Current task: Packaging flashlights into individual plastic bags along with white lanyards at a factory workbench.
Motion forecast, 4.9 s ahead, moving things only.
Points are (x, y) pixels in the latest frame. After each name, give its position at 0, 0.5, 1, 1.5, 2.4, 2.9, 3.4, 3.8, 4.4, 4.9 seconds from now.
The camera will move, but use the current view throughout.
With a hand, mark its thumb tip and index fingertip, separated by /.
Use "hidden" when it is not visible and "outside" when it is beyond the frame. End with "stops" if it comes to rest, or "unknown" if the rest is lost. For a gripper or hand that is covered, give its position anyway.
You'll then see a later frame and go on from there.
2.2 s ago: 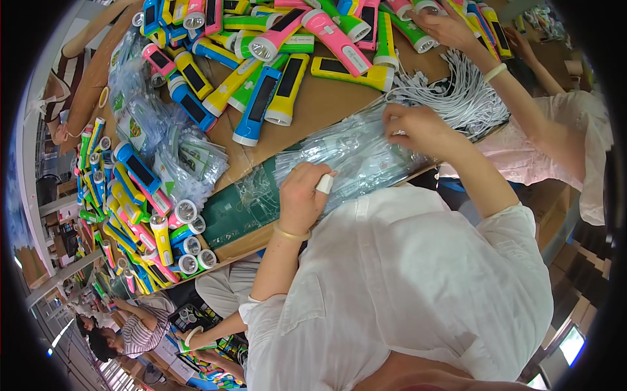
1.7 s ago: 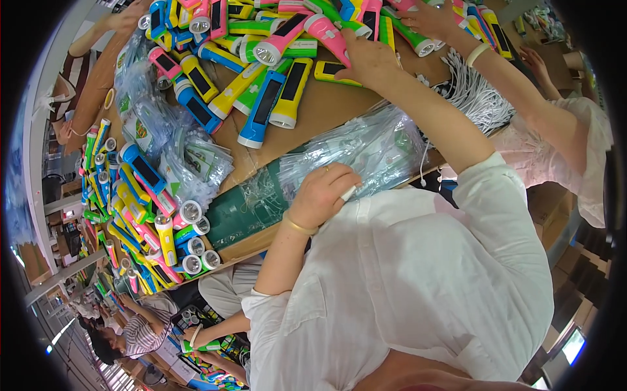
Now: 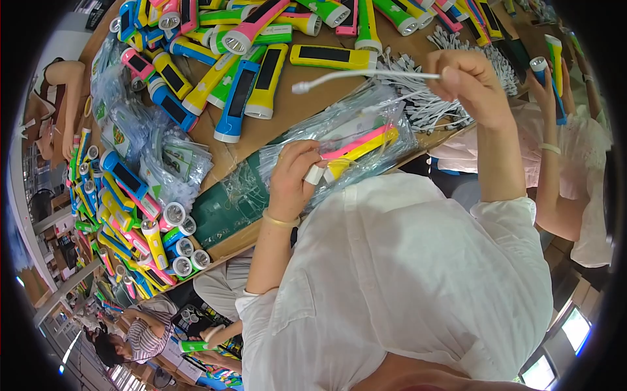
pink and yellow flashlight: (360, 151) (360, 151) (338, 171) (355, 165) (360, 160) outside hidden hidden hidden hidden
clear plastic bag: (359, 147) (351, 150) (340, 163) (343, 161) (358, 151) outside hidden hidden hidden hidden
clear plastic bag: hidden hidden hidden hidden hidden hidden (363, 145) (344, 146) (346, 151) (355, 144)
white cord: (377, 73) (351, 136) (323, 158) hidden hidden hidden hidden hidden hidden hidden
left hand: (323, 164)/(319, 157) (307, 166)/(299, 162) (315, 166)/(311, 160) (322, 167)/(317, 156) (335, 149)/(337, 140) (329, 142)/(327, 133) (325, 148)/(328, 137) (312, 158)/(308, 152) (322, 163)/(322, 155) (338, 180)/(348, 175)
right hand: (439, 79)/(451, 95) (376, 125)/(395, 122) (332, 168)/(331, 154) (354, 154)/(353, 145) (381, 141)/(375, 133) outside (353, 131)/(342, 122) (358, 133)/(354, 126) (349, 146)/(343, 142) (351, 72)/(343, 49)

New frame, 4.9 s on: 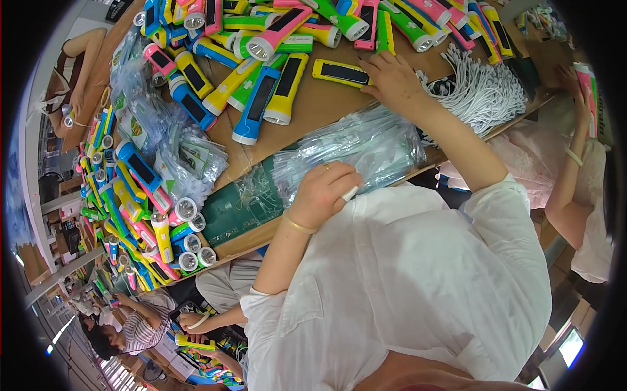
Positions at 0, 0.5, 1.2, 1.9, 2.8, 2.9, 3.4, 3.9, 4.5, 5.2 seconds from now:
yellow and green flashlight: (351, 74) (377, 132) (368, 153) (381, 156) (363, 171) (360, 176) (379, 160) outside hidden hidden
clear plastic bag: (366, 154) (370, 165) (367, 168) (380, 153) (362, 168) (360, 171) (369, 161) outside hidden hidden
white cord: hidden hidden hidden (423, 71) (348, 163) (343, 166) hidden hidden hidden hidden
left hand: (349, 188)/(358, 184) (335, 179)/(340, 174) (333, 177)/(332, 172) (341, 171)/(340, 165) (335, 172)/(331, 166) (332, 175)/(330, 168) (316, 177)/(316, 172) (347, 151)/(344, 137) (349, 151)/(349, 138) (342, 153)/(346, 141)
right hand: (366, 85)/(359, 62) (410, 138)/(390, 107) (381, 157)/(364, 135) (435, 84)/(436, 85) (358, 167)/(357, 155) (356, 172)/(354, 161) (406, 134)/(408, 128) outside (365, 145)/(360, 133) (361, 147)/(358, 137)

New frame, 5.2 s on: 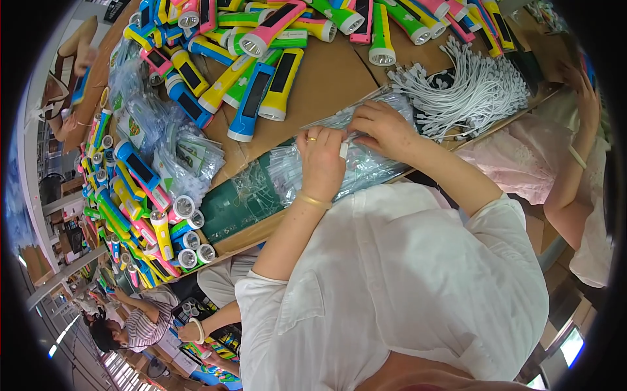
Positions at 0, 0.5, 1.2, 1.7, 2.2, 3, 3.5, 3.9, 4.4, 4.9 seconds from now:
yellow and green flashlight: (381, 34) (381, 34) (381, 34) (379, 37) (380, 151) (380, 155) (380, 155) (380, 155) (360, 173) (372, 163)
clear plastic bag: (361, 156) (360, 157) (364, 148) (372, 144) (368, 154) (377, 152) (376, 154) (360, 159) (356, 171) (366, 163)
white cord: hidden hidden hidden hidden hidden (465, 82) (389, 125) (353, 145) hidden hidden
left hand: (340, 148)/(343, 137) (332, 158)/(328, 153) (320, 170)/(323, 158) (349, 188)/(365, 182) (341, 178)/(345, 172) (338, 166)/(336, 160) (338, 166)/(335, 160) (323, 167)/(315, 159) (323, 169)/(324, 161) (330, 158)/(331, 140)
right hand: (359, 143)/(355, 132) (363, 142)/(355, 134) (392, 105)/(377, 90) (390, 49)/(381, 28) (388, 164)/(380, 141) (477, 83)/(481, 82) (413, 117)/(430, 124) (373, 147)/(381, 142) (336, 171)/(339, 160) (386, 145)/(384, 137)

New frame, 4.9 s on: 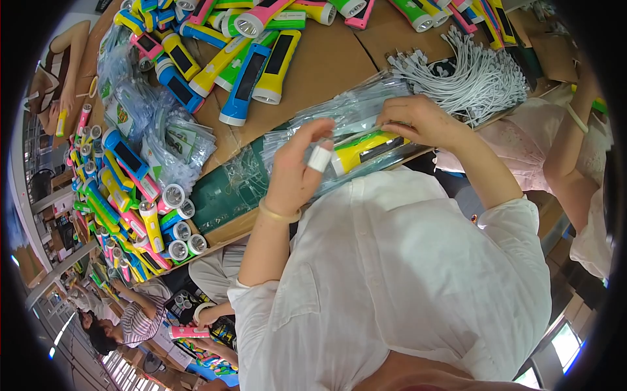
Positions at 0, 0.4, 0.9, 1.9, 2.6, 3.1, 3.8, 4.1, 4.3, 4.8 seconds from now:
yellow and green flashlight: (370, 150) (405, 119) (364, 33) hidden hidden hidden hidden hidden hidden hidden
green and pink flashlight: (413, 13) (413, 13) (413, 13) (413, 13) (413, 13) (413, 13) (413, 13) (413, 13) (404, 6) (401, 85)
clear plastic bag: (364, 149) (393, 107) (387, 39) hidden hidden hidden hidden hidden hidden hidden
clear plastic bag: hidden hidden hidden hidden (357, 144) (356, 151) (359, 152) (364, 139) (369, 135) (374, 137)
left hand: (328, 143)/(330, 124) (328, 130)/(334, 124) (328, 73)/(300, 48) (341, 137)/(351, 118) (335, 140)/(335, 135) (327, 147)/(326, 139) (334, 150)/(332, 141) (321, 161)/(325, 154) (338, 179)/(351, 169) (345, 162)/(353, 157)
right hand: (386, 131)/(383, 123) (442, 85)/(437, 85) (373, 94)/(365, 78) outside (361, 130)/(361, 122) (349, 145)/(339, 141) (350, 144)/(347, 138) (394, 106)/(387, 95) (404, 26)/(413, 4) (439, 95)/(420, 71)

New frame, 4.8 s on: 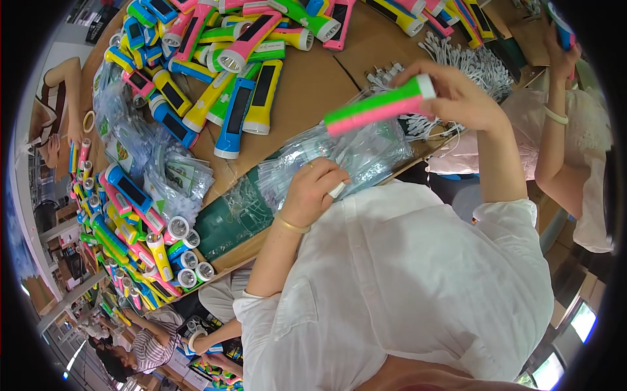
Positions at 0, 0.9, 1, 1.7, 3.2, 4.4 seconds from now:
green and pink flashlight: (380, 106) (351, 171) (356, 165) (368, 165) (368, 165) (346, 178)
clear plastic bag: (362, 156) (356, 168) (357, 162) (366, 161) (364, 164) (344, 176)
white cord: hidden hidden hidden (443, 111) (394, 115) (324, 169)
left hand: (337, 183)/(344, 178) (334, 177)/(334, 172) (330, 173)/(327, 169) (332, 171)/(328, 168) (337, 183)/(332, 176) (314, 181)/(314, 173)
right hand: (420, 109)/(399, 86) (367, 167)/(358, 155) (373, 160)/(364, 149) (447, 122)/(447, 111) (411, 106)/(421, 108) (336, 178)/(332, 166)

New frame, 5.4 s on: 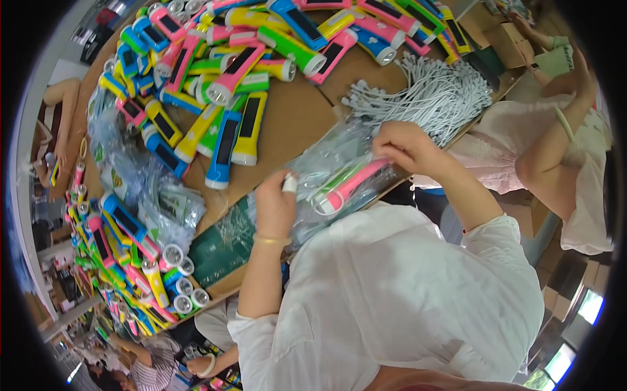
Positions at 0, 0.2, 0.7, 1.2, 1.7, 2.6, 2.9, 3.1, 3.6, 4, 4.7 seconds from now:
green and pink flashlight: (351, 184) (375, 78) hidden hidden hidden hidden hidden hidden hidden hidden hidden
yellow and green flashlight: (292, 51) (292, 51) (292, 51) (292, 51) (292, 51) (310, 101) (342, 165) (328, 188) (332, 184) (344, 177) (344, 177)
clear plastic bag: (345, 180) (362, 67) hidden hidden hidden hidden hidden hidden hidden hidden hidden
clear plastic bag: hidden hidden hidden (326, 185) (330, 192) (333, 180) (344, 190) (352, 195) (338, 198) (344, 177) (341, 180)
white cord: hidden hidden hidden hidden hidden hidden hidden hidden hidden (395, 101) (370, 92)
left hand: (292, 185)/(295, 178) (307, 184)/(304, 178) (305, 184)/(306, 171) (295, 194)/(290, 186) (307, 195)/(300, 186) (320, 217)/(318, 211) (315, 211)/(323, 207) (316, 206)/(319, 200) (310, 213)/(309, 206) (314, 203)/(311, 197) (311, 198)/(307, 193)
right hand: (378, 157)/(379, 149) (408, 48)/(405, 53) (352, 41)/(345, 29) (339, 159)/(332, 151) (321, 188)/(313, 183) (352, 82)/(335, 74) (360, 146)/(350, 139) (364, 199)/(319, 171) (351, 183)/(335, 169) (400, 104)/(399, 98) (407, 89)/(405, 102)

